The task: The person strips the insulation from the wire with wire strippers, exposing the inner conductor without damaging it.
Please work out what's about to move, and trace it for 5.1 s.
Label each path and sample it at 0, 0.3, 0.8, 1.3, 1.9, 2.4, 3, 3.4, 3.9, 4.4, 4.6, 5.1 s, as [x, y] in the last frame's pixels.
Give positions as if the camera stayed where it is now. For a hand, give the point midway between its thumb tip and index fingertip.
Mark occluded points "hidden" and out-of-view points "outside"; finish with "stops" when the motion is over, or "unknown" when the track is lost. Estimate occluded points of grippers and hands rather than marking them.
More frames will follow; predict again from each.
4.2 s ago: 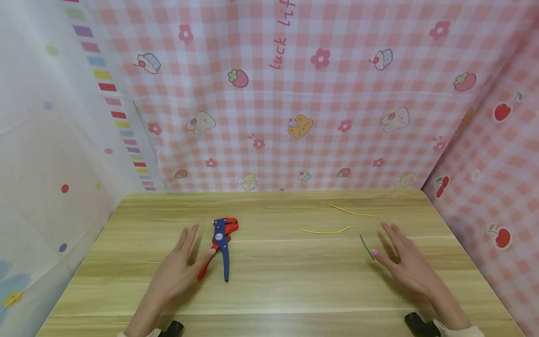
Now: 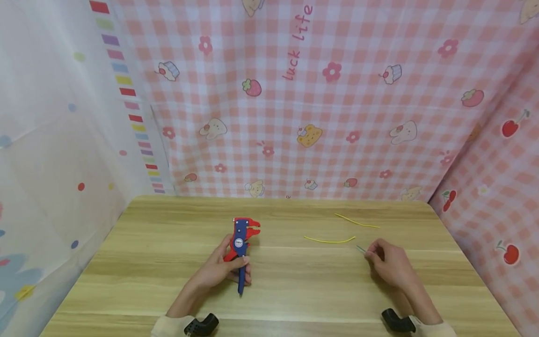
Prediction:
red and blue wire stripper: [240, 246] [243, 247] [250, 251] [259, 257] [260, 258] [263, 259] [269, 261] [274, 259] [277, 258] stops
short green wire: [365, 251] [364, 246] [358, 245] [348, 248] [339, 246] [331, 244] [323, 241] [318, 239] [313, 236] [310, 238] stops
left hand: [248, 242] [251, 240] [259, 243] [269, 253] [274, 260] [277, 261] [283, 263] [287, 263] [290, 262] [290, 264] stops
right hand: [362, 249] [359, 242] [353, 244] [344, 246] [335, 245] [327, 243] [320, 240] [316, 238] [311, 235] [308, 238] stops

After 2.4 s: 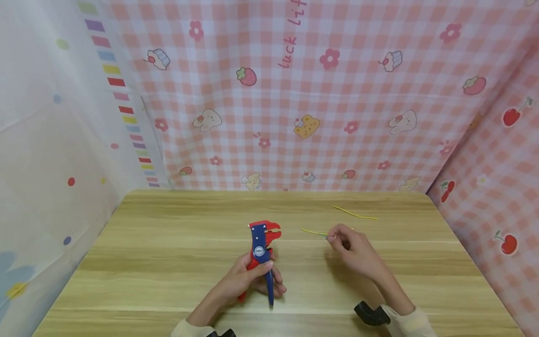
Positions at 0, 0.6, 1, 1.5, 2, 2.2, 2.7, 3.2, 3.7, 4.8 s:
red and blue wire stripper: [260, 254] [267, 255] [271, 254] [274, 252] [273, 253] [274, 254] [275, 256] stops
short green wire: [328, 238] [320, 234] [316, 233] [311, 230] [307, 232] [308, 232] [305, 234] [304, 236] stops
left hand: [274, 255] [280, 257] [285, 257] [288, 256] [288, 258] [288, 258] [290, 261] [291, 263] [293, 267] [292, 272]
right hand: [325, 236] [318, 233] [314, 232] [308, 229] [306, 232] [306, 232] [304, 235] stops

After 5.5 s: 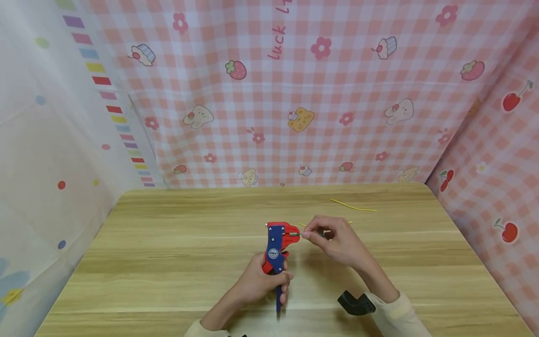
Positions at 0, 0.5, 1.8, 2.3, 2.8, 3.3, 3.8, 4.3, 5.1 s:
red and blue wire stripper: [274, 256] [274, 257] [270, 253] [271, 252] [263, 247] [256, 244] stops
short green wire: [302, 234] [302, 234] [302, 235] [307, 232] [309, 229] [311, 228] [313, 228] [315, 230] [319, 238]
left hand: [290, 267] [290, 267] [282, 266] [287, 260] [280, 256] [272, 252] stops
right hand: [300, 234] [300, 234] [299, 234] [303, 231] [305, 229] [307, 228] [309, 227] [312, 229] [315, 237]

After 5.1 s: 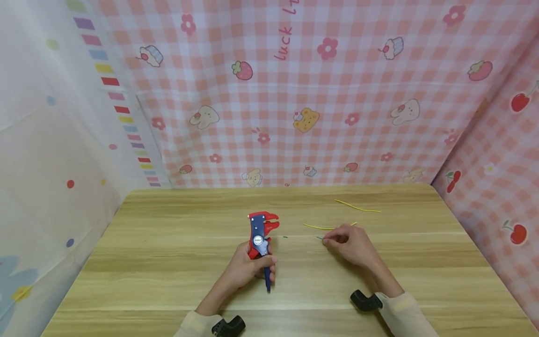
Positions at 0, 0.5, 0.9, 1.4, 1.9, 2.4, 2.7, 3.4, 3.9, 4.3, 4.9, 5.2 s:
red and blue wire stripper: [259, 243] [258, 243] [258, 243] [259, 243] [258, 243] [259, 244] [259, 244] [259, 244] [264, 248] [266, 249] [271, 251] [272, 253]
curved yellow wire: [328, 228] [328, 228] [328, 228] [328, 228] [316, 231] [316, 233] [318, 228] [313, 225] [308, 229] stops
left hand: [274, 251] [274, 251] [274, 251] [274, 251] [274, 251] [274, 251] [274, 251] [274, 252] [281, 255] [282, 256] [287, 260] [288, 262]
right hand: [320, 238] [321, 240] [323, 238] [321, 223] [315, 226] [317, 227] [318, 223] [312, 221] [306, 224] [304, 227] stops

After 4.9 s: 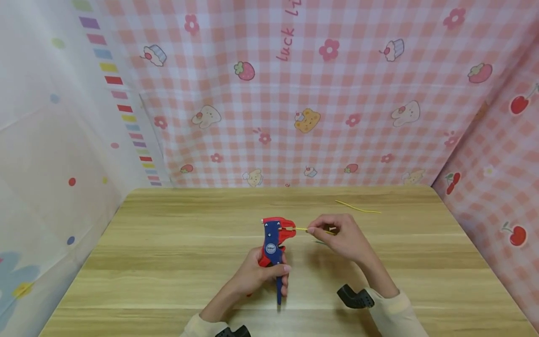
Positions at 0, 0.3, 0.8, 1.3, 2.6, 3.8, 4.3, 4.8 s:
red and blue wire stripper: [271, 251] [273, 252] [274, 254] [273, 255] [274, 254] [273, 253] [268, 247] [263, 243]
curved yellow wire: [310, 229] [309, 230] [309, 232] [309, 233] [312, 231] [312, 232] [313, 231] [329, 220]
left hand: [287, 260] [288, 262] [288, 265] [284, 269] [288, 266] [283, 266] [276, 261] [278, 252]
right hand: [305, 228] [304, 230] [304, 232] [304, 233] [306, 230] [305, 232] [309, 231] [324, 220]

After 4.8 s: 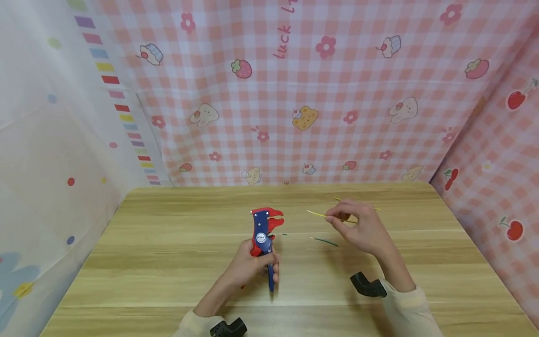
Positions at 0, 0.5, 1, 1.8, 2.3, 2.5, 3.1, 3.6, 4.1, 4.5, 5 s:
curved yellow wire: [327, 217] [331, 214] [334, 214] [337, 217] [335, 226] [331, 230] [331, 233] [341, 239] stops
right hand: [322, 217] [327, 214] [329, 213] [332, 216] [330, 224] [328, 229] [328, 229] [338, 210] [343, 201] stops

